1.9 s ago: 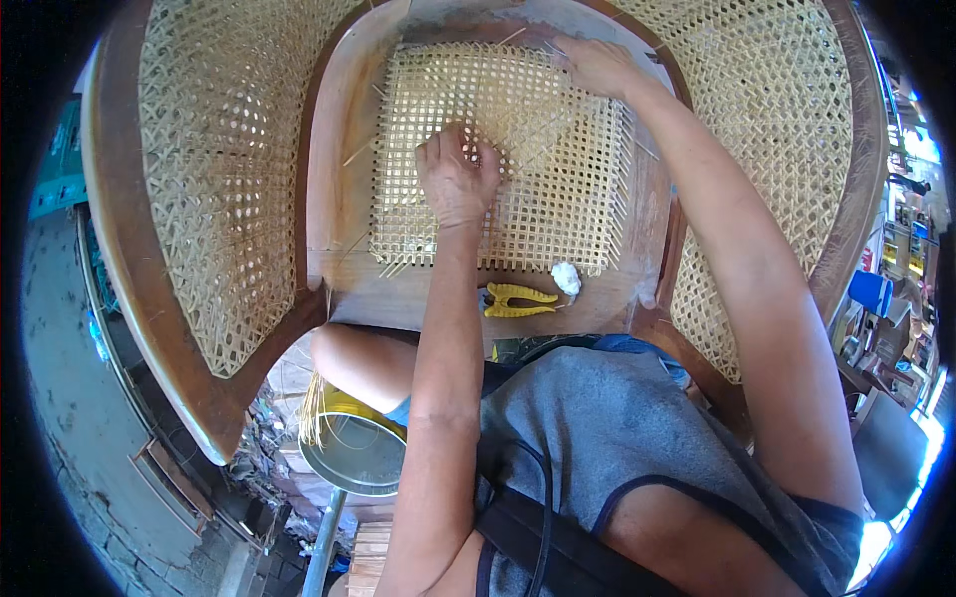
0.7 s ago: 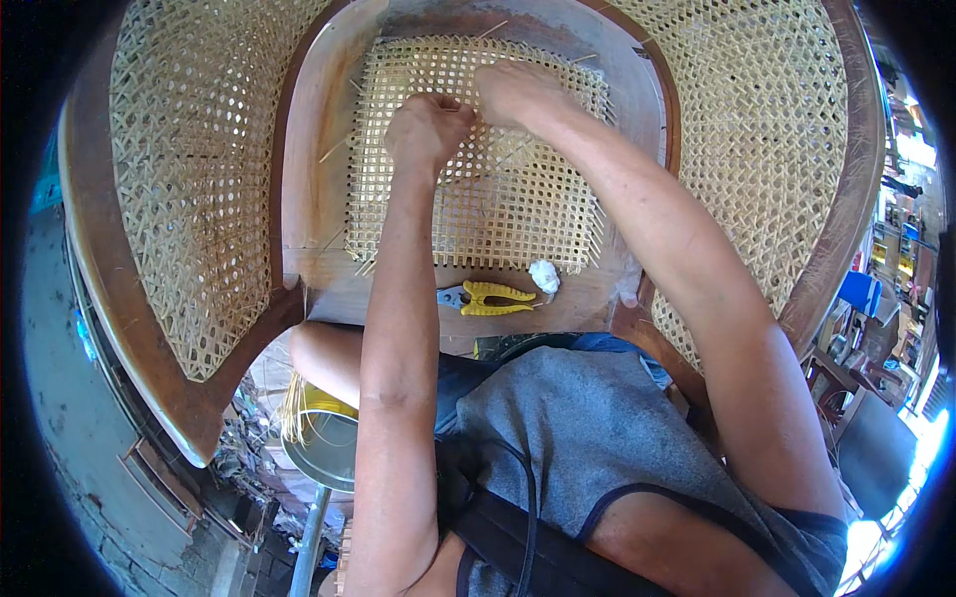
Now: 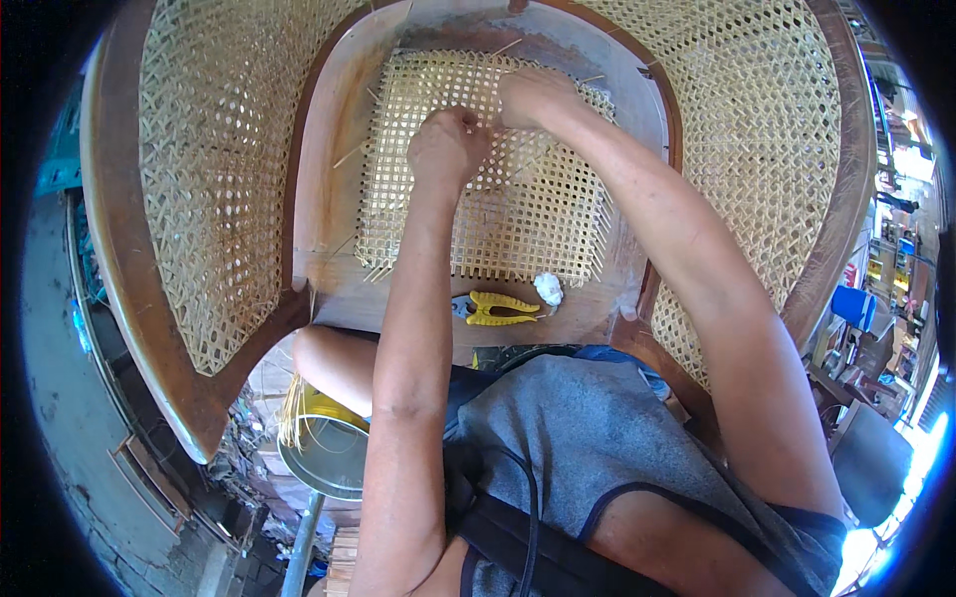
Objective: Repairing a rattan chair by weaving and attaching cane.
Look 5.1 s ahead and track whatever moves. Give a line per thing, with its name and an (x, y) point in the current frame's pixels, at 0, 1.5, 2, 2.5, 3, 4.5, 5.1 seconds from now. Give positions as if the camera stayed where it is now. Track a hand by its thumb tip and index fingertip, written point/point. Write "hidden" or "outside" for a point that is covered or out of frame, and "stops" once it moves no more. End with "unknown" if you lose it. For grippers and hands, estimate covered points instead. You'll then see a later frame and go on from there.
small metal weaving tool: hidden hidden hidden (516, 96) (502, 121) (567, 71) (561, 26)
thin cane strand: (491, 127) (488, 116) (503, 121) (499, 123) (496, 127) (530, 133) (516, 41)
left hand: (488, 133)/(475, 123) (487, 117)/(478, 118) (490, 121)/(481, 115) (493, 124)/(487, 120) (494, 123)/(489, 119) (481, 135)/(478, 135) (522, 62)/(529, 60)
right hand: (516, 113)/(516, 104) (516, 108)/(506, 97) (513, 109)/(516, 104) (516, 117)/(518, 110) (510, 124)/(519, 110) (564, 80)/(569, 82) (532, 34)/(546, 48)

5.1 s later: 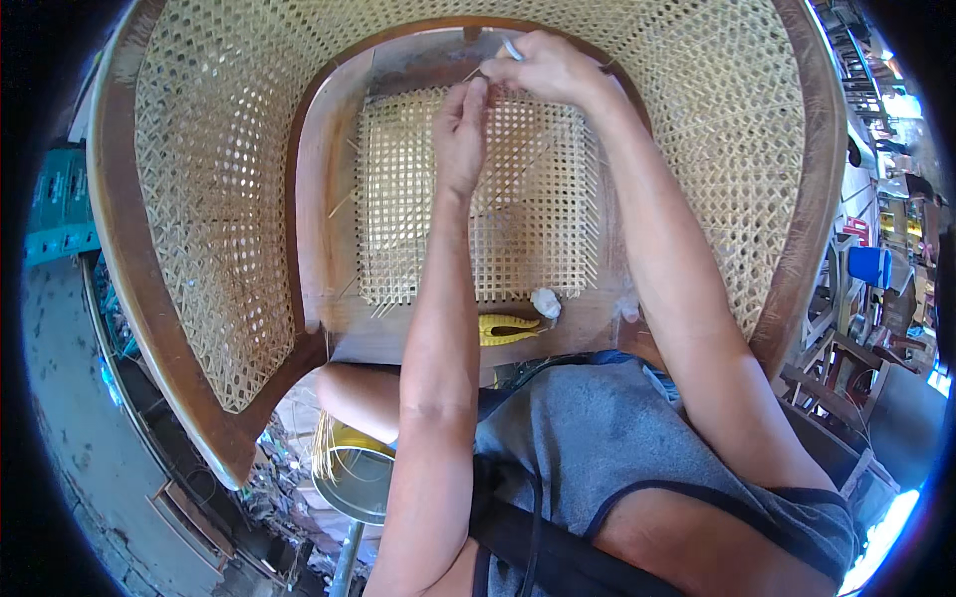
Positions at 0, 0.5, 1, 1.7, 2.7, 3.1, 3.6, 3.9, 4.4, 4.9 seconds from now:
yellow-handled cutters: (499, 330) (499, 330) (499, 330) (499, 330) (499, 330) (499, 330) (499, 330) (499, 330) (499, 330) (515, 346)
small metal weaving tool: (512, 49) hidden hidden hidden (518, 87) (531, 65) (526, 56) (549, 90) (644, 278) (645, 231)
thin cane strand: (474, 73) (482, 139) (480, 144) (491, 141) (530, 152) (527, 150) (524, 85) hidden hidden hidden
left hand: (482, 93)/(491, 88) (468, 138)/(459, 138) (470, 138)/(461, 139) (483, 140)/(471, 141) (480, 146)/(475, 148) (484, 149)/(476, 148) (478, 147)/(458, 127) (521, 282)/(522, 237) (545, 281)/(539, 274) (495, 318)/(475, 296)
right hand: (485, 64)/(504, 73) (514, 134)/(506, 125) (496, 132)/(492, 130) (497, 125)/(498, 128) (526, 101)/(528, 93) (539, 95)/(539, 90) (532, 73)/(538, 60) (479, 43)/(485, 23) (652, 332)/(650, 270) (583, 269)/(584, 261)

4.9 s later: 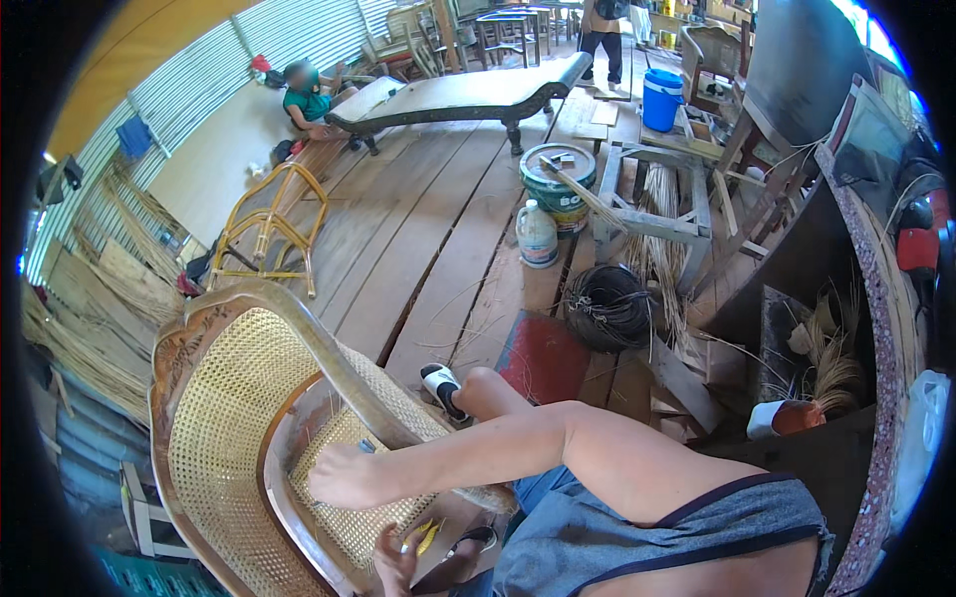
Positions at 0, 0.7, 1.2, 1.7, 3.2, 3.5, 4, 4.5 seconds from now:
wooden rattan armchair: (358, 490) (358, 490) (358, 490) (360, 472) (316, 396) (303, 385) (314, 394) (315, 389)
yellow-handled cutters: (421, 537) (422, 525) outside outside (124, 467) (127, 489) (166, 528) (499, 403)
small metal weaving tool: (366, 446) (356, 483) (262, 405) (336, 259) hidden hidden hidden (527, 267)
left hand: (407, 532)/(399, 528) (441, 535)/(419, 530) outside outside (117, 444)/(123, 451) (117, 469)/(124, 473) (149, 502)/(154, 504) (497, 393)/(503, 391)
right hand: (343, 492)/(346, 488) (373, 483)/(371, 476) (289, 401)/(281, 394) (271, 290)/(284, 268) (479, 263)/(508, 259) (497, 265)/(515, 264) (510, 279)/(524, 277) (504, 272)/(533, 270)

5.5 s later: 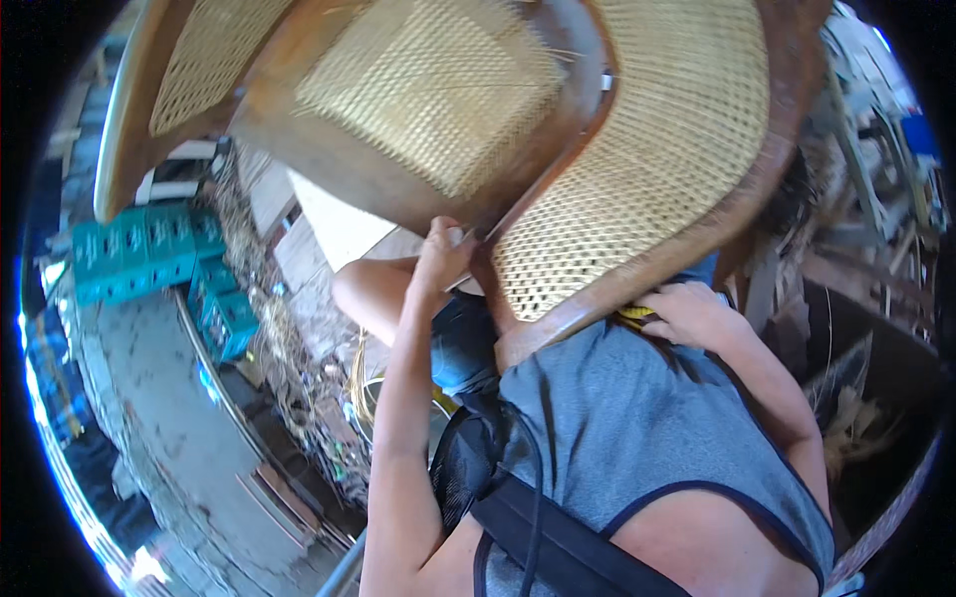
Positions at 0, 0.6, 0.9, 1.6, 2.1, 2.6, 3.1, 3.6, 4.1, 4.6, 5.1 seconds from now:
wooden rattan armchair: (430, 87) (434, 82) (441, 67) stops
yellow-handled cutters: (639, 316) (668, 318) (660, 318) stops
small metal weaving tool: hidden hidden (636, 178) (554, 105) (501, 55) (496, 52) (501, 52) (527, 54) (496, 62) (537, 49) (584, 31)
thin cane strand: hidden hidden hidden (534, 58) (488, 49) (485, 52) (488, 57) (502, 56) (492, 62) (517, 67) (546, 36)
left hand: (469, 240)/(455, 224) (463, 251)/(465, 234) (475, 154)/(473, 138) (523, 28)/(528, 30) (480, 45)/(472, 41) (472, 44)/(468, 43) (476, 49)/(472, 48) (483, 42)/(482, 45) (484, 51)/(483, 48) (479, 59)/(477, 53) (529, 38)/(528, 37)
right hand: (644, 332)/(648, 309) (686, 318)/(683, 299) (635, 196)/(648, 205) (569, 118)/(564, 119) (514, 62)/(515, 61) (503, 60)/(505, 61) (497, 63)/(504, 65) (515, 58)/(523, 61) (502, 66)/(502, 57) (534, 64)/(537, 61) (556, 40)/(567, 47)

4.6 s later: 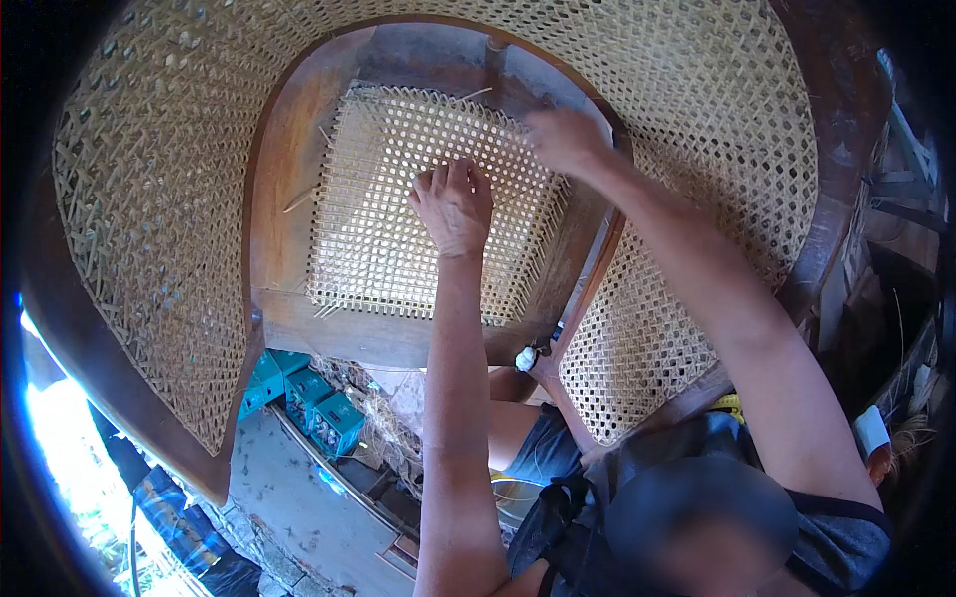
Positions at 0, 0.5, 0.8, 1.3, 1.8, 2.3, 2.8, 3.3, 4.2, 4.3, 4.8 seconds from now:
small metal weaving tool: (527, 130) (567, 96) (508, 154) (492, 162) (490, 158) (504, 159) (500, 147) (504, 144) (499, 158) (496, 161) (517, 141)
thin cane strand: (515, 161) (529, 123) (489, 154) (489, 169) (487, 164) (489, 158) (490, 159) (491, 157) (492, 160) (491, 164) (507, 163)
left hand: (472, 175)/(468, 168) (513, 135)/(511, 130) (479, 153)/(468, 149) (474, 161)/(472, 165) (480, 157)/(469, 158) (479, 157)/(466, 160) (473, 153)/(462, 155) (479, 153)/(463, 155) (483, 164)/(483, 159) stops
right hand: (532, 151)/(533, 143) (542, 127)/(557, 123) (519, 164)/(524, 158) (506, 162)/(504, 157) (503, 161)/(503, 157) (518, 163)/(517, 154) (513, 159)/(509, 153) (513, 161)/(515, 158) (501, 171)/(505, 159) (498, 167)/(503, 157) (514, 157)/(521, 147)

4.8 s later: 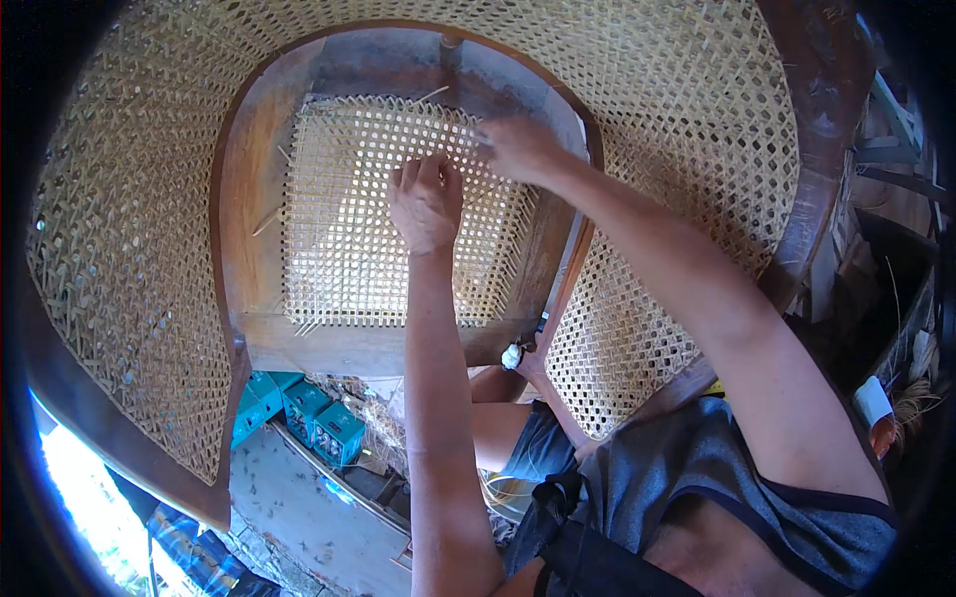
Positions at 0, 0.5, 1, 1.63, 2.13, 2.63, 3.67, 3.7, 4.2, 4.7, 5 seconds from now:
small metal weaving tool: (481, 137) (515, 111) (529, 96) (547, 93) (478, 153) (467, 157) (471, 151) (478, 150) (494, 118) (516, 113) (492, 149)
thin cane strand: (472, 161) (491, 143) (503, 124) (513, 129) (464, 150) (463, 161) (464, 157) (467, 157) (484, 149) (497, 130) (477, 147)
left hand: (444, 163)/(443, 161) (444, 163)/(442, 168) (493, 132)/(495, 129) (486, 133)/(486, 131) (452, 146)/(442, 147) (452, 154)/(443, 153) (457, 154)/(456, 155) (457, 153)/(457, 153) (460, 159)/(457, 154) (485, 134)/(476, 133) (473, 149)/(457, 146)
right hand: (479, 155)/(486, 143) (516, 127)/(526, 122) (516, 126)/(529, 118) (525, 119)/(541, 106) (498, 162)/(496, 156) (486, 162)/(488, 156) (489, 157)/(497, 154) (490, 154)/(500, 150) (492, 148)/(505, 137) (510, 137)/(533, 134) (504, 155)/(505, 147)

